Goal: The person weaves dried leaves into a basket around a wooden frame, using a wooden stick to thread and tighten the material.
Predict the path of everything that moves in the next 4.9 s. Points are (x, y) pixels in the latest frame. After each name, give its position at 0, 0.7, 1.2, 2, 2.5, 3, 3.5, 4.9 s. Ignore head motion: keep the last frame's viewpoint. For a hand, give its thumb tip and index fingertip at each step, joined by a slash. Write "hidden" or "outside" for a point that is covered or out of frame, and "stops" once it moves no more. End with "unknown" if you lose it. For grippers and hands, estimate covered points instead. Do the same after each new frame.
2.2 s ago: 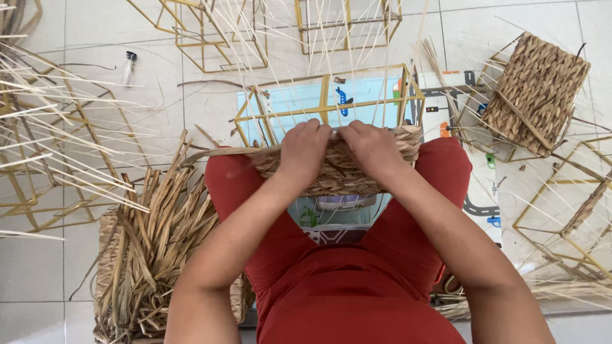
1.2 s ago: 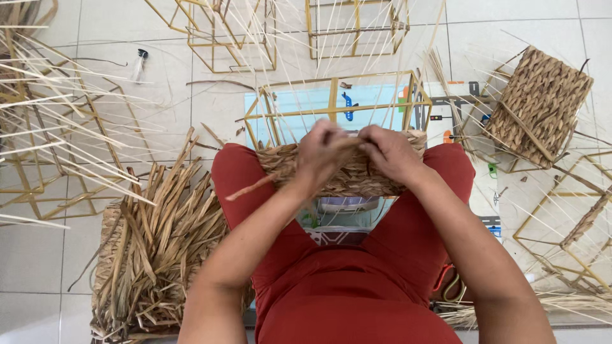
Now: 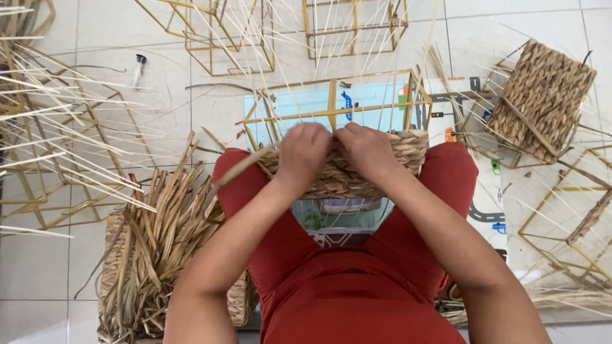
partly woven basket on yellow frame: (339, 151) (340, 148) (342, 148) (344, 145) (342, 139) (344, 129) (347, 140) (354, 140)
left hand: (323, 142)/(323, 138) (327, 128)/(328, 118) (330, 168)/(330, 164) (256, 155)/(251, 160) (236, 156)/(238, 157) (158, 196)/(170, 192) (292, 171)/(263, 149) (286, 172)/(286, 167)
right hand: (337, 145)/(339, 134) (344, 142)/(341, 136) (338, 137)/(344, 132) (350, 157)/(346, 145) (305, 146)/(298, 131) (346, 124)/(351, 113) (348, 114)/(354, 106) (333, 135)/(339, 128)

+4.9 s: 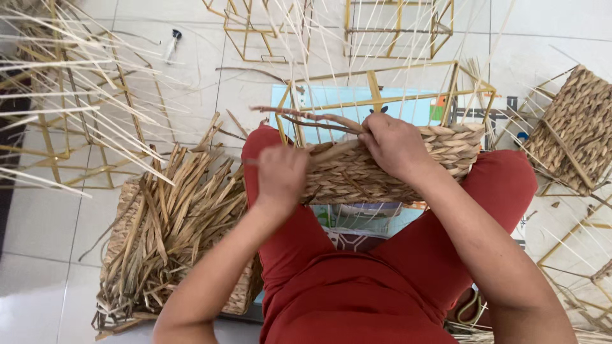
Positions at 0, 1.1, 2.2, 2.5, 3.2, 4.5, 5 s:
partly woven basket on yellow frame: (384, 143) (385, 142) (388, 142) (388, 140) (385, 142) (390, 138) (398, 143)
gray-brown dried leaf strand: (330, 153) hidden (274, 125) (303, 211) (260, 135) (330, 151) (314, 166)
left hand: (309, 165)/(310, 160) (362, 159)/(358, 144) (335, 126)/(338, 111) (338, 134)/(336, 143) (329, 145)/(324, 134) (318, 163)/(315, 161) (334, 147)/(329, 130)
right hand: (363, 135)/(370, 129) (369, 142)/(360, 132) (357, 139)/(360, 131) (359, 135)/(363, 123) (355, 149)/(346, 138) (342, 137)/(345, 134) (353, 138)/(346, 130)

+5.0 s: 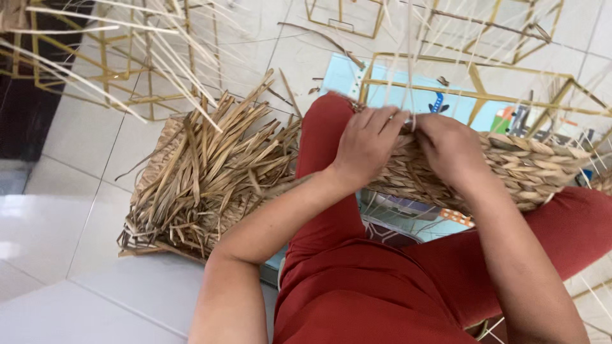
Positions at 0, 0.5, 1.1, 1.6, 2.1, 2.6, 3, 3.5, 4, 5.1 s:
long tan dried leaf strand: hidden hidden (244, 139) (327, 162) (290, 151) (287, 153) (290, 160) (339, 152) (386, 144) (392, 145)
gray-brown dried leaf strand: (369, 152) (348, 164) (348, 164) hidden hidden hidden hidden hidden (343, 80) (344, 134)
left hand: (401, 137)/(400, 118) (253, 110)/(253, 108) (239, 158)/(235, 154) (306, 171)/(313, 156) (396, 147)/(399, 130) (401, 139)/(402, 133) (400, 136)/(402, 132) (382, 122)/(374, 118) (390, 124)/(399, 99) (384, 150)/(388, 138)
right hand: (418, 132)/(413, 123) (448, 133)/(453, 123) (442, 154)/(439, 153) (390, 139)/(386, 136) (406, 151)/(407, 138) (412, 157)/(410, 149) (421, 122)/(423, 118) (414, 121)/(425, 120) (411, 130)/(416, 127) (400, 121)/(403, 117)

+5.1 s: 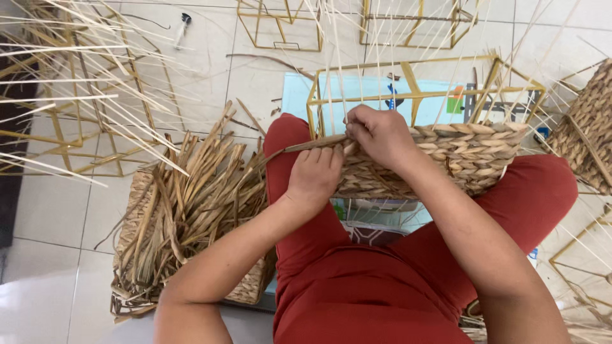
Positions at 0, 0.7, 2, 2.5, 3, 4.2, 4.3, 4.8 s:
long tan dried leaf strand: (346, 149) (257, 175) (273, 171) (304, 110) (318, 158) (259, 164) (265, 160) (302, 135)
left hand: (339, 155)/(340, 143) (323, 143)/(325, 134) (333, 128)/(334, 117) (303, 135)/(314, 120) (309, 137)/(305, 136) (300, 146)/(308, 142) (305, 129)/(307, 125) (304, 143)/(300, 134)
right hand: (348, 125)/(350, 121) (337, 131)/(339, 126) (348, 145)/(344, 135) (337, 130)/(336, 131) (334, 124)/(331, 122) (334, 125)/(330, 124) (334, 125)/(330, 124) (323, 141)/(326, 139)

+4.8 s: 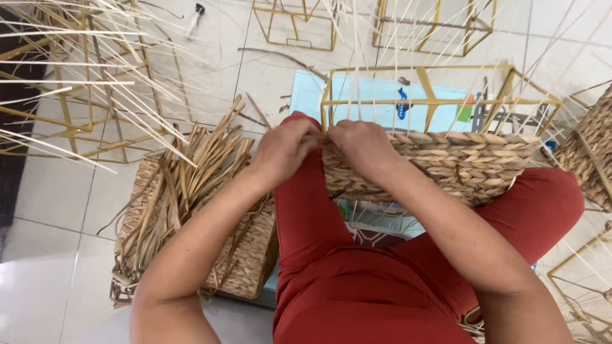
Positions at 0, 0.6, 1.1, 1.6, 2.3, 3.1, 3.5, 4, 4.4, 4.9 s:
partly woven basket on yellow frame: (430, 145) (424, 151) (421, 147) (425, 148) (419, 148) (421, 151) (417, 154) (417, 154) (424, 150) (432, 150)
long tan dried leaf strand: (314, 139) (312, 152) (314, 153) (312, 139) (314, 149) (315, 151) (315, 151) (315, 151) (258, 173) (258, 124)
gray-brown dried leaf strand: hidden (292, 115) (279, 142) (291, 80) (283, 154) (392, 120) (285, 131) (352, 138) (427, 146) (429, 169)
left hand: (315, 147)/(311, 138) (308, 153)/(306, 152) (307, 128)/(304, 133) (315, 122)/(317, 102) (303, 125)/(304, 122) (301, 134)/(304, 120) (250, 125)/(252, 122) (346, 192)/(363, 180) (310, 154)/(313, 153) (316, 136)/(316, 137)
right hand: (333, 146)/(336, 144) (336, 141)/(337, 137) (336, 142)/(336, 135) (329, 118)/(336, 122) (326, 130)/(334, 121) (546, 143)/(495, 146) (549, 150)/(515, 145) (356, 162)/(356, 141) (384, 142)/(374, 152) (379, 155)/(375, 159)

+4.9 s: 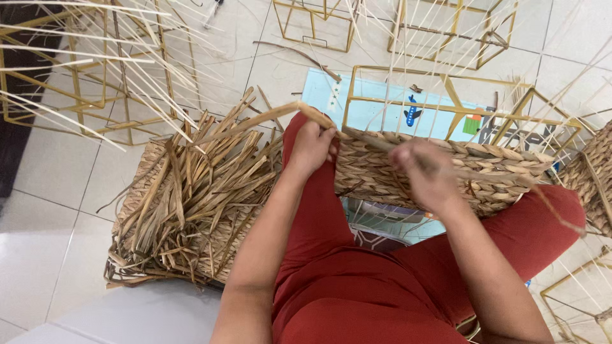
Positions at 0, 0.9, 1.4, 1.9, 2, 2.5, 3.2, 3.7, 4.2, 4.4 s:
long tan dried leaf strand: (277, 112) (344, 86) (375, 172) (394, 218) (389, 220) (419, 235) (416, 234) (380, 179) (496, 156) (466, 199)
gray-brown dried leaf strand: (449, 170) (371, 254) (376, 257) (396, 229) (425, 196) (382, 202) (496, 113) (459, 201) (400, 180) (405, 188)
left hand: (333, 129)/(333, 130) (337, 130)/(346, 126) (340, 123)/(345, 129) (356, 141)/(358, 132) (361, 127)/(362, 120) (355, 130)/(363, 122) (366, 131)/(363, 132) (372, 133)/(374, 131) (374, 136)/(372, 131) (370, 137)/(373, 132)
right hand: (400, 152)/(395, 157) (338, 150)/(338, 143) (409, 217)/(409, 210) (433, 262)/(410, 240) (412, 246)/(413, 249) (370, 148)/(369, 137) (413, 130)/(420, 109) (378, 195)/(396, 163) (392, 134)/(391, 131) (385, 133)/(386, 127)

